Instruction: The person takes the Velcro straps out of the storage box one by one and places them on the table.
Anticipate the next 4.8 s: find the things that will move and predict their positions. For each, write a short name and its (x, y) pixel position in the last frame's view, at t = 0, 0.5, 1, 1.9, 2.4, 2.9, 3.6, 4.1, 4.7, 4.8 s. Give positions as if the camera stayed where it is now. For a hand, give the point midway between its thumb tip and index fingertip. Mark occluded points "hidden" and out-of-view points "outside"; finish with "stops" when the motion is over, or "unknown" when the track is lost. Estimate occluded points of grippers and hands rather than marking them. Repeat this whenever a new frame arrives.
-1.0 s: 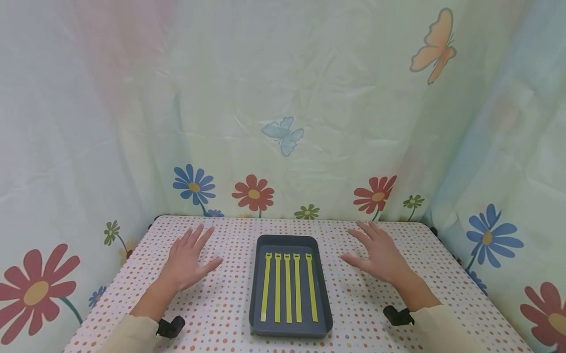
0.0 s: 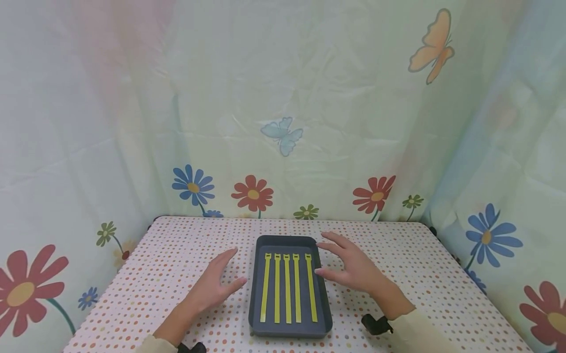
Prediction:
left hand: (253, 262) (258, 263) (264, 268) (268, 275) stops
right hand: (329, 258) (318, 258) (306, 257) (287, 270) (281, 275) (276, 280) stops

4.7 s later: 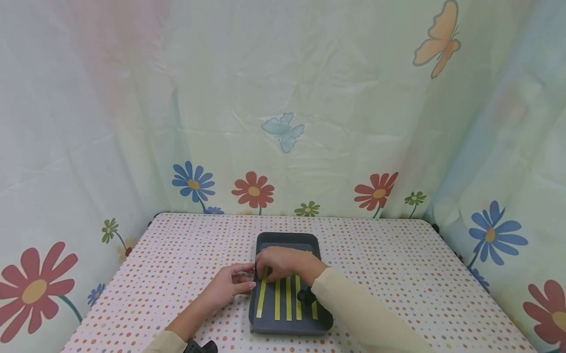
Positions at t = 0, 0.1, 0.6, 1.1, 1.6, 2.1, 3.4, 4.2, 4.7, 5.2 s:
yellow Velcro strap: (264, 282) (263, 283) (264, 283) (264, 282) (263, 282) (263, 282) (266, 279) (283, 276) (287, 277) (291, 276)
right hand: (276, 281) (276, 281) (276, 283) (277, 284) (277, 284) (277, 283) (279, 280) (292, 276) (297, 277) (302, 275)

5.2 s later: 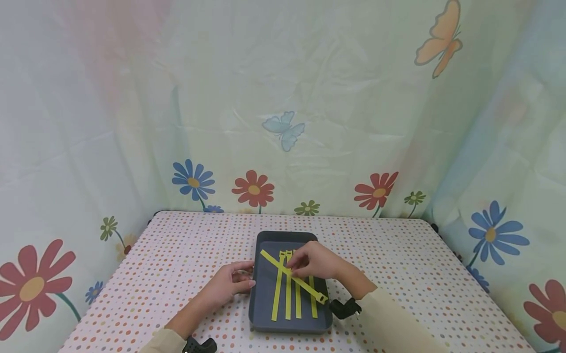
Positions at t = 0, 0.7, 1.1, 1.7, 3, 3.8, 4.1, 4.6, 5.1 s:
yellow Velcro strap: (291, 275) (298, 268) (300, 266) (306, 267) (331, 270) (337, 274) (336, 276) stops
right hand: (302, 274) (307, 262) (310, 258) (318, 255) (343, 257) (350, 262) (349, 264) (348, 269) (347, 271)

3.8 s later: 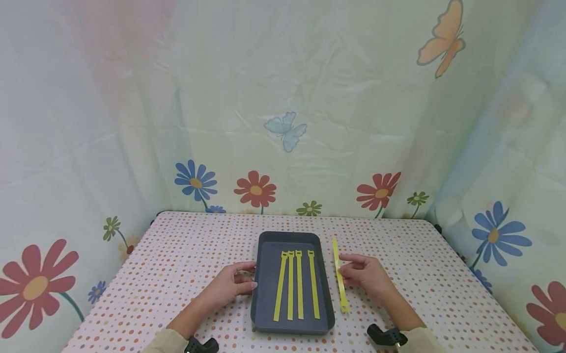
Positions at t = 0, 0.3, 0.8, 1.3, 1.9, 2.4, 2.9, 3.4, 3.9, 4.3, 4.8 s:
right hand: (352, 262) (351, 265) (350, 270) (349, 272) (350, 273) (350, 268) (340, 258) (326, 255) (312, 255) (304, 256) (297, 261)

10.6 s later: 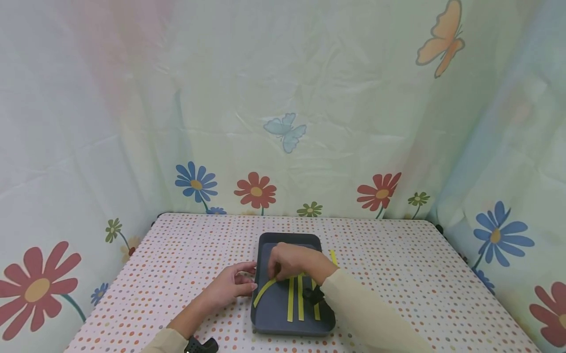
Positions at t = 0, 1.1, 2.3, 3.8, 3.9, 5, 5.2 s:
yellow Velcro strap: (275, 278) (291, 280) (297, 273) (326, 273) (328, 273) (349, 278) (349, 279)
right hand: (287, 280) (301, 280) (307, 267) (337, 264) (339, 265) (360, 270) (361, 271)

